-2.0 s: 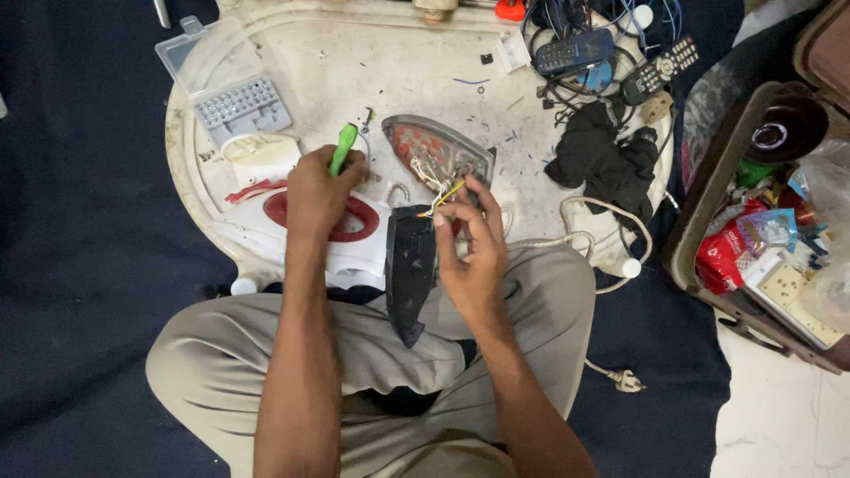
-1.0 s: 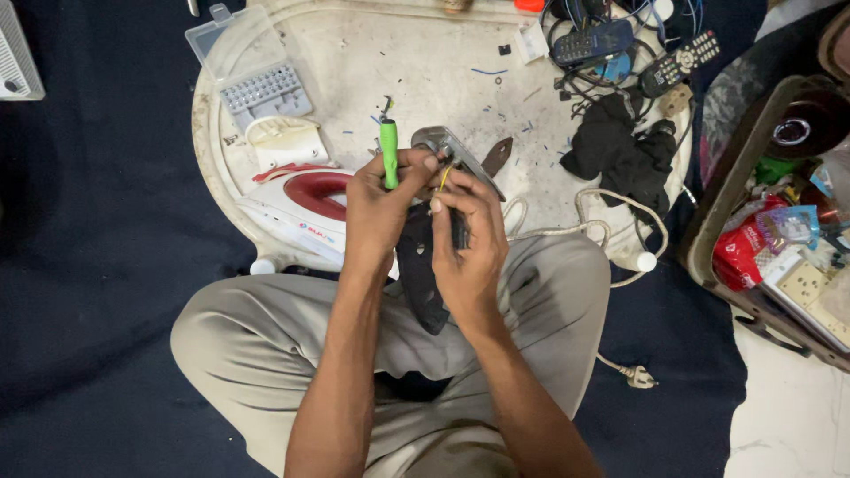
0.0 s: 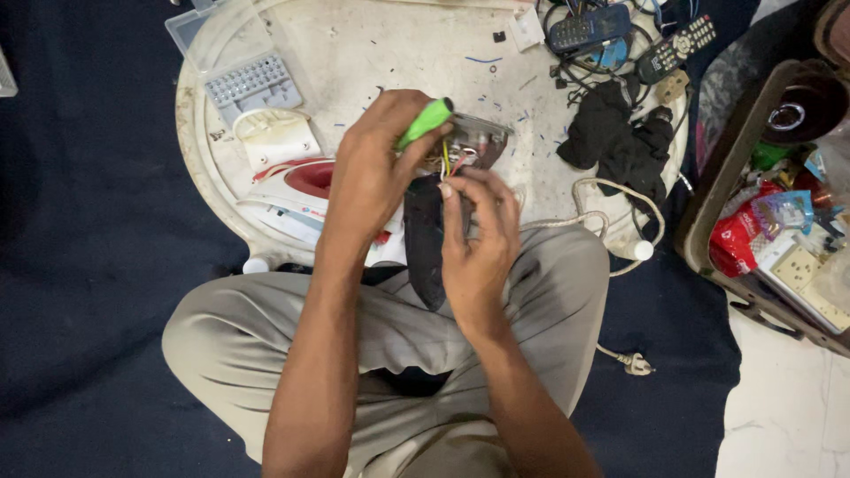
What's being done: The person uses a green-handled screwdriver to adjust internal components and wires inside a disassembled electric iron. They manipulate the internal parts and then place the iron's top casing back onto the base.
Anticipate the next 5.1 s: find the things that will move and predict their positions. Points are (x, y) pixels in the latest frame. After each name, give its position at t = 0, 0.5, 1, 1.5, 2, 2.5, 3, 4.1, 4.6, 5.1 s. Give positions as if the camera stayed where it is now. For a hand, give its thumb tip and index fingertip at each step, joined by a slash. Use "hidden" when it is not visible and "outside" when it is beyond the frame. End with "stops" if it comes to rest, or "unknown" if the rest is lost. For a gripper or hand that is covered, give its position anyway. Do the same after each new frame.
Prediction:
green-handled screwdriver: (418, 127) (395, 135) (388, 147) (394, 153) (399, 160) (401, 165) (392, 159) (396, 155) (400, 162) (391, 165)
left hand: (441, 134)/(437, 108) (424, 138)/(426, 122) (415, 150)/(424, 134) (414, 158)/(425, 135) (419, 170)/(418, 144) (424, 174)/(420, 150) (423, 178)/(413, 158) (417, 171)/(413, 149) (420, 172)/(415, 150) (415, 166)/(409, 151)
right hand: (446, 194)/(454, 183) (435, 189)/(453, 170) (444, 174)/(459, 165) (437, 163)/(459, 163) (432, 174)/(457, 169) (435, 180)/(463, 175) (432, 191)/(458, 185) (431, 187)/(437, 173) (450, 174)/(457, 164) (444, 176)/(448, 162)

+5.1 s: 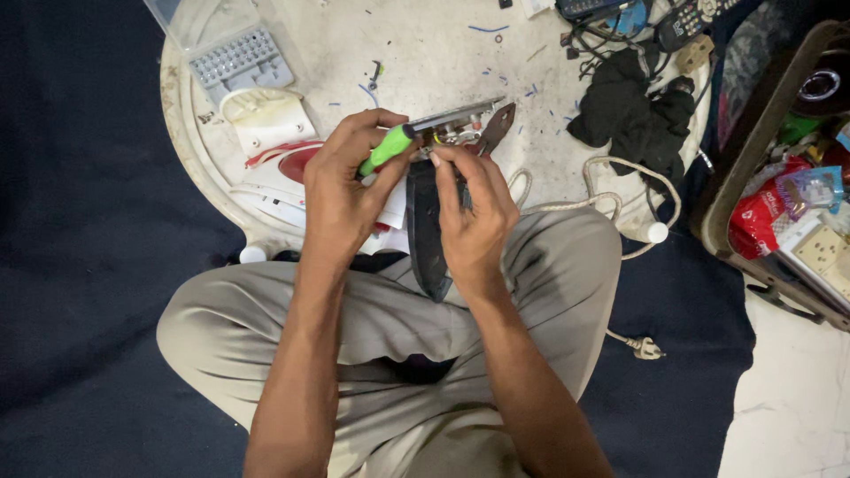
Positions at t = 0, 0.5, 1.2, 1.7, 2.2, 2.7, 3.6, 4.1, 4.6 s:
green-handled screwdriver: (384, 151) (384, 154) (385, 156) (386, 146) (382, 137) (350, 123) (368, 92) (374, 86) (398, 100)
left hand: (410, 152)/(403, 136) (409, 156)/(405, 137) (406, 163)/(402, 137) (405, 155)/(408, 135) (399, 147)/(408, 130) (373, 131)/(392, 111) (412, 114)/(388, 76) (419, 114)/(401, 48) (422, 130)/(420, 60)
right hand: (442, 162)/(446, 147) (444, 164)/(442, 147) (443, 164)/(437, 147) (440, 160)/(436, 145) (435, 154)/(454, 137) (434, 158)/(471, 121) (412, 163)/(466, 83) stops

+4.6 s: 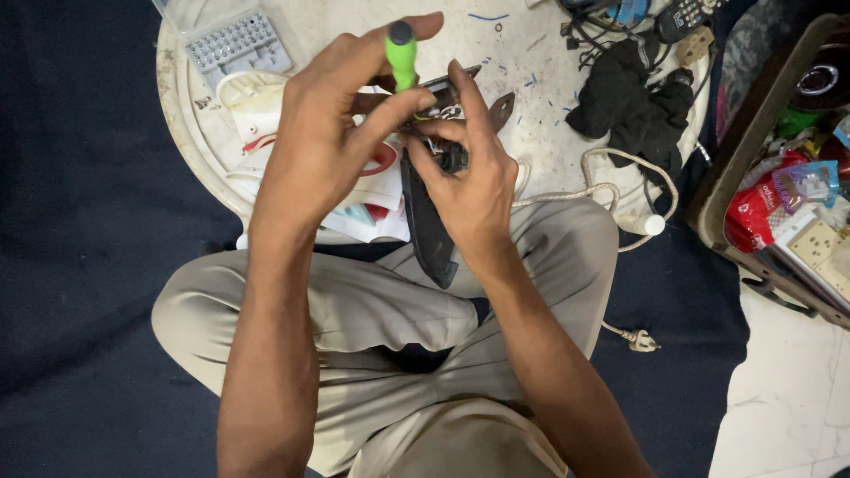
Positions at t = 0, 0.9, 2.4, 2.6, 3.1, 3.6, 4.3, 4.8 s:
green-handled screwdriver: (402, 69) hidden (444, 62) (446, 74) (451, 102) (443, 105) (456, 109) (456, 126)
metal iron soleplate with wiring: (436, 101) (446, 108) (452, 113) (451, 115) (446, 118) (444, 123) (447, 124) (450, 130)
left hand: (426, 101)/(426, 26) (445, 114)/(475, 45) (430, 130)/(483, 58) (444, 126)/(482, 59) (442, 127)/(472, 56) (447, 119)/(462, 59) (466, 125)/(474, 84) (476, 131)/(468, 100)
right hand: (409, 138)/(465, 64) (413, 148)/(466, 78) (409, 144)/(467, 79) (408, 149)/(463, 82) (409, 155)/(460, 85) (411, 155)/(458, 85) (411, 154)/(463, 92) (411, 156)/(469, 97)

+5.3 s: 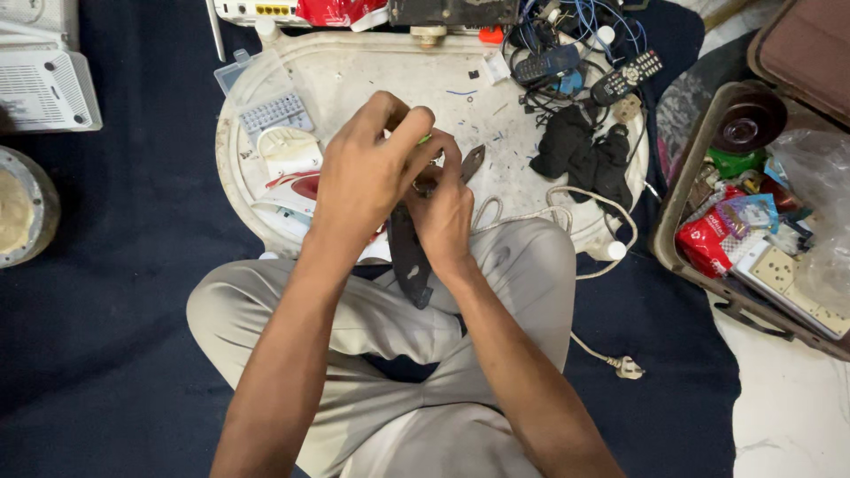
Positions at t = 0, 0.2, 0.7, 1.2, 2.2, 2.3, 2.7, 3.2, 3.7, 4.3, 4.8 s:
green-handled screwdriver: (424, 139) (421, 138) (413, 133) hidden hidden (404, 143) (418, 139) (407, 144) (415, 135) (409, 137) (403, 139)
metal iron soleplate with wiring: (430, 161) (431, 155) (424, 155) (423, 152) (423, 155) (413, 156) (413, 153) (410, 157) (417, 153) stops
left hand: (435, 143)/(421, 128) (432, 136)/(414, 126) (427, 139)/(425, 116) (418, 149)/(437, 120) (410, 150)/(427, 113) (423, 153)/(421, 125) (421, 150)/(427, 121) (427, 153)/(425, 126) (414, 152)/(426, 119) (416, 147)/(416, 121) (412, 149)/(409, 119)

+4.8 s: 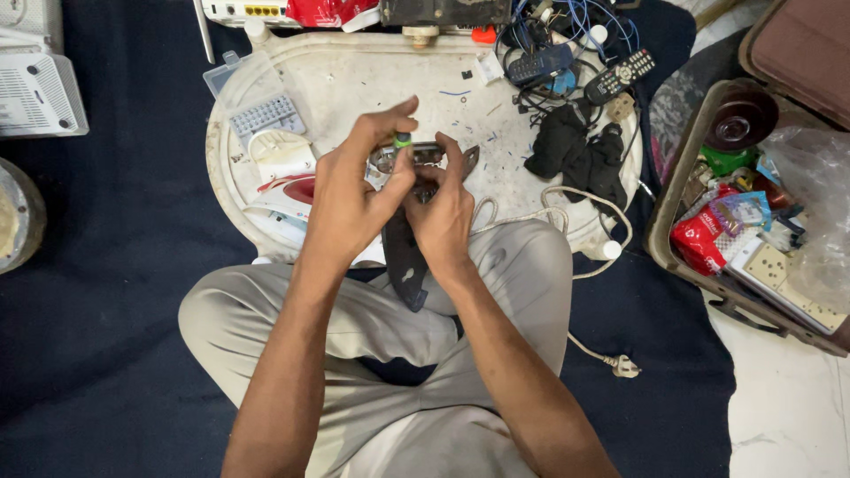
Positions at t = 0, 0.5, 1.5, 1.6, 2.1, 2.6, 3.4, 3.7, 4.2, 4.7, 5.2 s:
green-handled screwdriver: (402, 143) (401, 144) (399, 144) (401, 145) (413, 152) (417, 148) (412, 156) (416, 151) (414, 157) (405, 158) (413, 156)
left hand: (412, 154)/(408, 124) (405, 150)/(414, 117) (412, 150)/(414, 119) (411, 147)/(419, 118) (429, 156)/(427, 135) (429, 155)/(423, 128) (432, 156)/(432, 141) (427, 156)/(433, 127) (434, 159)/(438, 137) (424, 157)/(435, 136) (434, 159)/(433, 131)
right hand: (403, 185)/(443, 132) (401, 185)/(443, 133) (402, 181)/(445, 138) (404, 181)/(445, 138) (405, 183)/(446, 140) (407, 180)/(448, 140) (408, 184)/(448, 142) (408, 181)/(447, 142) (409, 179)/(449, 142) (411, 180)/(450, 141) (415, 172)/(443, 141)

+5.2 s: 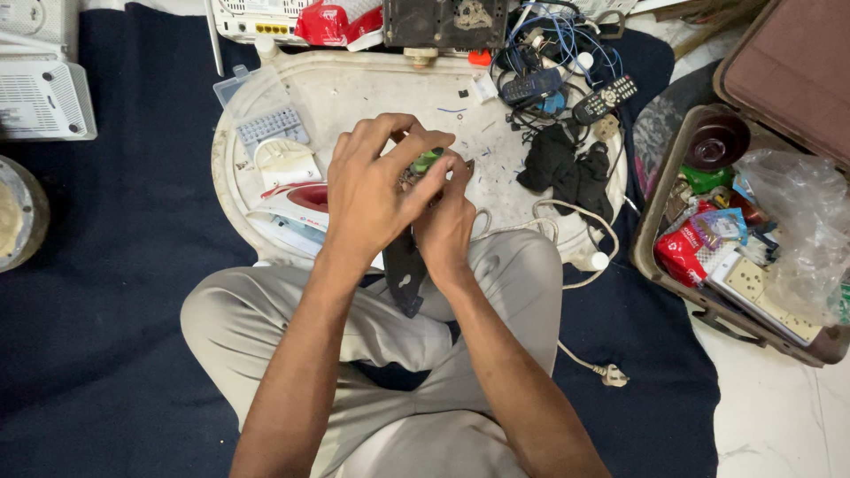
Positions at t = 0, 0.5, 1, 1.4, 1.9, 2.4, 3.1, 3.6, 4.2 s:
green-handled screwdriver: (424, 163) (433, 165) (419, 156) (417, 164) (425, 156) (423, 159) (414, 167) (390, 137) (370, 165)
left hand: (443, 166)/(442, 140) (428, 167)/(447, 138) (433, 160)/(434, 140) (435, 166)/(449, 141) (441, 167)/(432, 145) (438, 164)/(436, 142) (440, 163)/(445, 142) (400, 144)/(399, 119) (389, 139)/(374, 180)

